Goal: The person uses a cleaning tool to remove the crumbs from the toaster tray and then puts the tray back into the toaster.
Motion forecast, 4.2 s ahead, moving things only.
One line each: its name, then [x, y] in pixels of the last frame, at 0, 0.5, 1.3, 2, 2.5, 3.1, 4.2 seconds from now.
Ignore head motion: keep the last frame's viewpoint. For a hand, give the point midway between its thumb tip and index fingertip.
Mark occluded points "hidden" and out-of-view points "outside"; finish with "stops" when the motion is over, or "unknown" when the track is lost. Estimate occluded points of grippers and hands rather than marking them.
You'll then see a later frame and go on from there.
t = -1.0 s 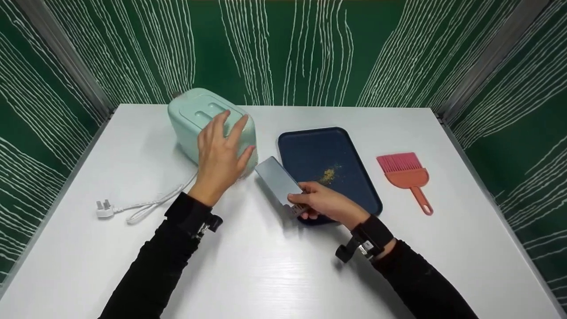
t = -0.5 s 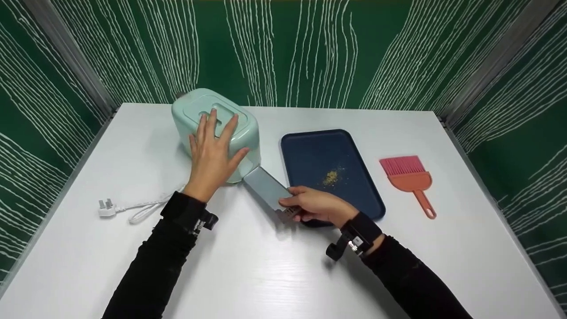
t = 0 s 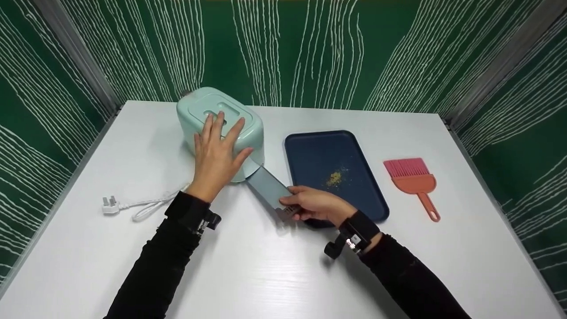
metal toaster crumb tray: [273, 192] [269, 190] [271, 189] [267, 187] [263, 182] [259, 178] [257, 175]
right hand: [290, 197] [285, 194] [288, 193] [284, 192] [282, 184] [278, 176] [273, 179]

